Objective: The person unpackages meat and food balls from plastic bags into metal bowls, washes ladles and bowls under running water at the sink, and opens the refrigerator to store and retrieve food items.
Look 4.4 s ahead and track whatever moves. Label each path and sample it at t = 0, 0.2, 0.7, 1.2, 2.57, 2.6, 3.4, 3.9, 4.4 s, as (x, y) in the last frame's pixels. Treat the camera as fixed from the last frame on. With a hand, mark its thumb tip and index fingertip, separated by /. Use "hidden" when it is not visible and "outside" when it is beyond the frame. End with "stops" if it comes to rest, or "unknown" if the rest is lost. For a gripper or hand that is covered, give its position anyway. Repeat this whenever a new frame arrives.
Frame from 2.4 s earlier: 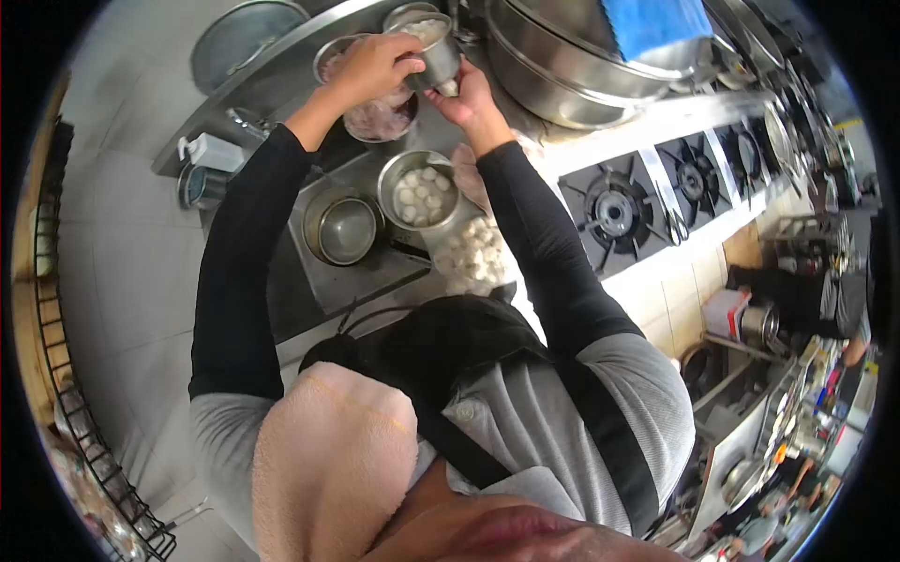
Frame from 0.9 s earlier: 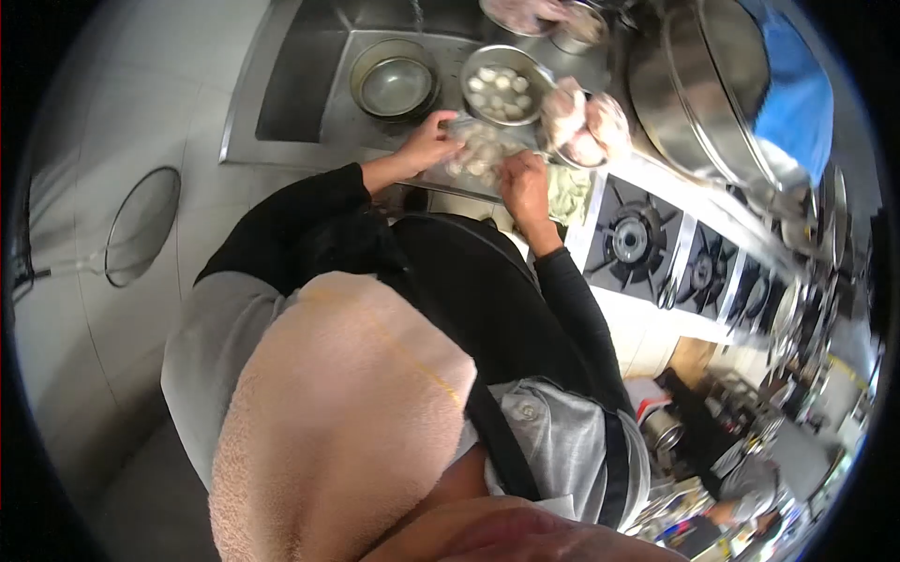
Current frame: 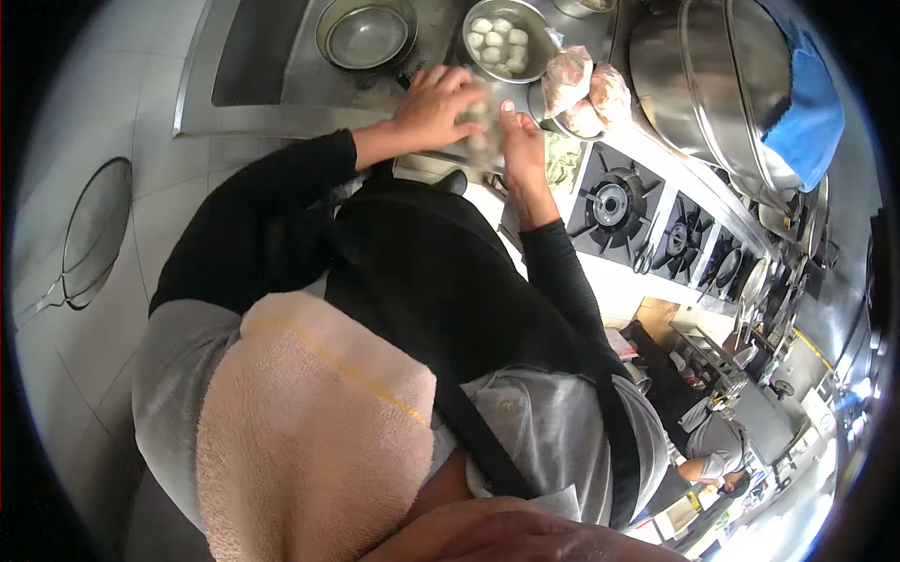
clear plastic food-ball bag: (480, 126) (505, 130) (513, 166) (481, 153) (490, 127) (490, 126) (599, 58) (533, 27) (535, 23)
left hand: (479, 122)/(479, 101) (487, 107)/(488, 102) (532, 119)/(519, 115) (478, 109)/(460, 96) (446, 120)/(441, 116) (441, 120)/(436, 115) outside outside outside
right hand: (500, 107)/(497, 116) (504, 129)/(528, 110) (510, 128)/(522, 120) (491, 122)/(501, 113) (508, 121)/(519, 110) (507, 121)/(518, 112) (631, 56)/(605, 28) (538, 32)/outside (584, 27)/(576, 7)

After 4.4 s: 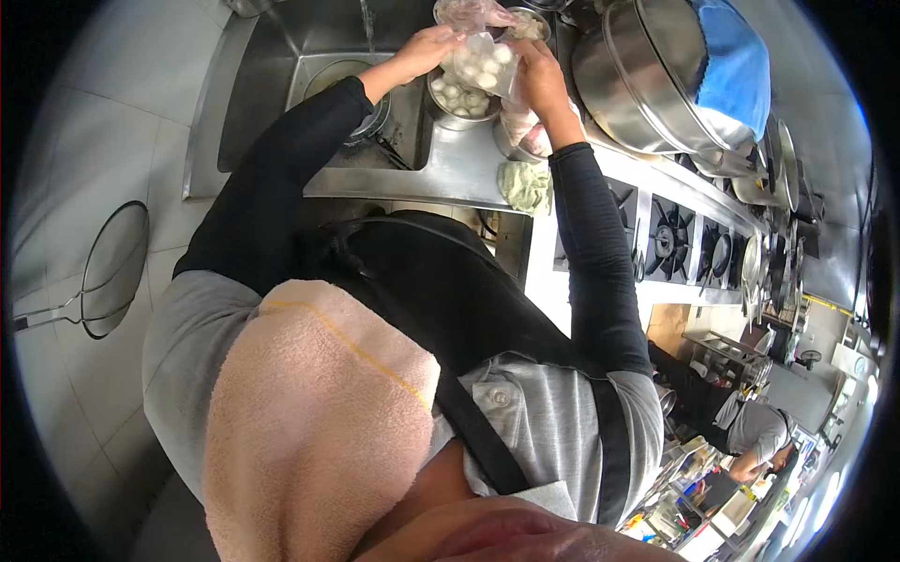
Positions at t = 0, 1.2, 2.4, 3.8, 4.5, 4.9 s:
clear plastic food-ball bag: (481, 63) (469, 74) (485, 70) (502, 44) (295, 242) (312, 271)
left hand: (464, 40)/(459, 41) (472, 48)/(474, 47) (475, 68)/(478, 49) (481, 38)/(491, 17) (303, 253)/(298, 250) (297, 250)/(284, 240)
right hand: (522, 59)/(511, 43) (495, 73)/(492, 58) (510, 66)/(515, 48) (531, 54)/(546, 30) (456, 98)/(448, 81) (532, 110)/(529, 102)

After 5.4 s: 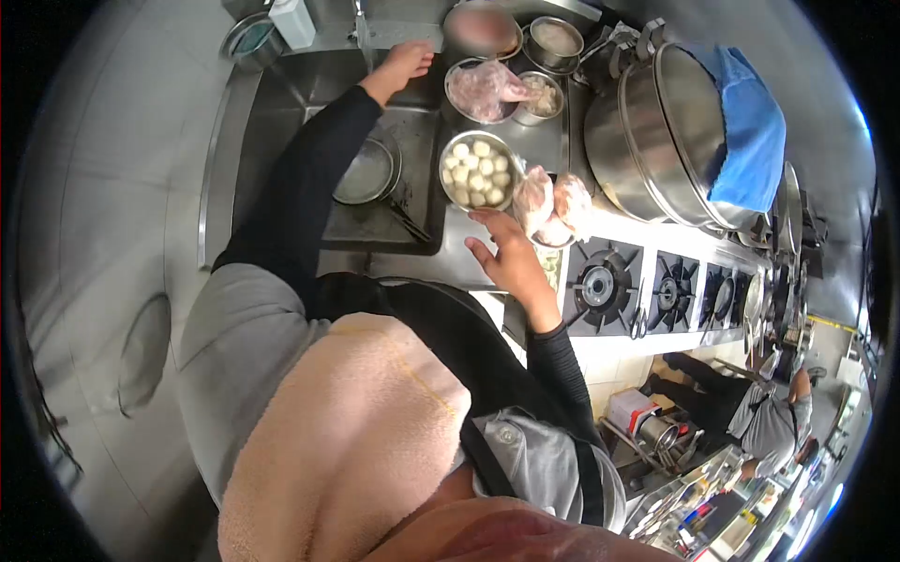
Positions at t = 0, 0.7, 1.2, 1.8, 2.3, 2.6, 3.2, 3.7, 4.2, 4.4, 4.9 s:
small steel bowl of red minced meat: (478, 30) (478, 16) (557, 59) (535, 146) (522, 130) stops
steel bowl for orange meat portions: (508, 42) (508, 42) (508, 42) (508, 42) (473, 31) (474, 37) stops
plastic-wrapped orange meat portion: hidden hidden hidden hidden (466, 20) (456, 35) (415, 5) (371, 63) (441, 45) (425, 47) (327, 91)
left hand: (427, 43)/(429, 45) (465, 11)/(462, 10) (533, 35)/(530, 33) (378, 26)/(379, 28) (459, 41)/(441, 22) (460, 45)/(440, 23) (414, 24)/(419, 17) (373, 63)/(374, 53) (453, 33)/(450, 32) (437, 37)/(437, 36) (304, 81)/(340, 68)
right hand: (475, 241)/(479, 219) (502, 88)/(504, 93) (588, 61)/(591, 72) (555, 150)/(566, 145) (480, 28)/(488, 20) (454, 17)/(474, 21) (459, 11)/(458, 4) (493, 47)/(480, 21) (481, 32)/(490, 18) outside (345, 63)/(345, 72)

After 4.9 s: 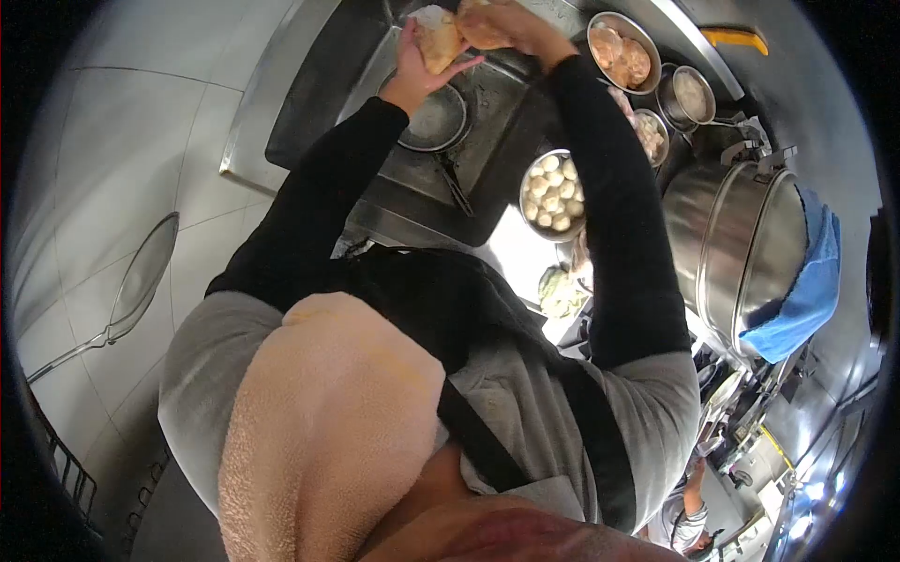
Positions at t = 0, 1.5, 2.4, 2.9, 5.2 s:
plastic-wrapped orange meat portion: (437, 39) (292, 58) (299, 5) stops
plastic-wrapped orange meat portion: (482, 27) hidden hidden (396, 60) hidden
clump of wrapped orange meat portions: (620, 55) (610, 47) (620, 47) (661, 31) (632, 60)
left hand: (413, 15)/(459, 15) (299, 59)/(305, 31) outside outside/(572, 1) (530, 90)/(525, 97)
right hand: (468, 11)/(462, 19) (591, 40)/(594, 33) (627, 41)/(625, 42) (698, 44)/(683, 26) (705, 91)/(707, 81)

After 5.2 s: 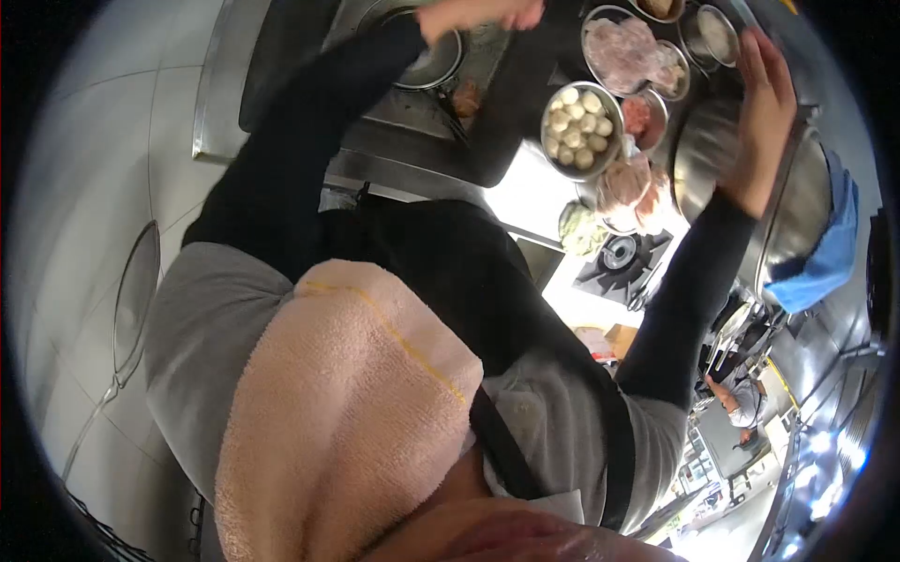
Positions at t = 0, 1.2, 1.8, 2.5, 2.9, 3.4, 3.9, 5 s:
steel bowl for orange meat portions: (658, 6) (658, 6) (658, 6) (658, 6) (658, 6) (658, 6) outside outside
plastic-wrapped orange meat portion: (465, 97) outside outside outside hidden hidden hidden hidden
left hand: (541, 16)/(535, 24) outside outside outside outside outside outside outside
right hand: (753, 44)/(752, 32) outside outside outside outside outside outside/(650, 10) outside

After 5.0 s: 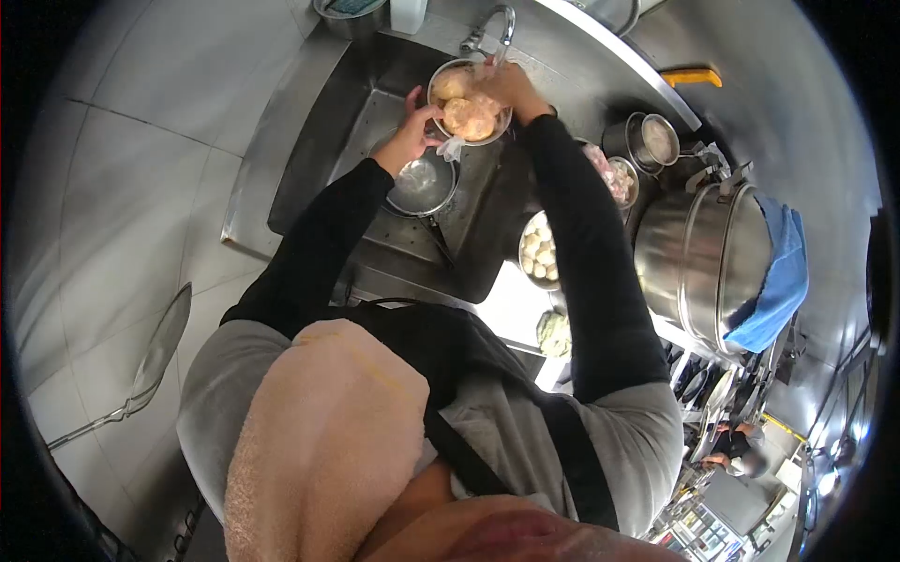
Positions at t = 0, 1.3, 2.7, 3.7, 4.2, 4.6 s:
steel bowl for orange meat portions: (468, 103) (486, 104) (454, 107) hidden hidden (613, 140)
plastic-wrapped orange meat portion: (468, 119) (492, 117) hidden hidden hidden hidden
left hand: (442, 113)/(422, 91) (466, 120)/(444, 101) (429, 122)/(434, 110) (570, 131)/(575, 117) (500, 158)/(495, 161) (521, 141)/(525, 140)
right hand: (482, 85)/(479, 71) (489, 73)/(480, 76) (507, 401)/(500, 405) (467, 433)/(470, 435) (545, 414)/(542, 420) (594, 326)/(634, 313)

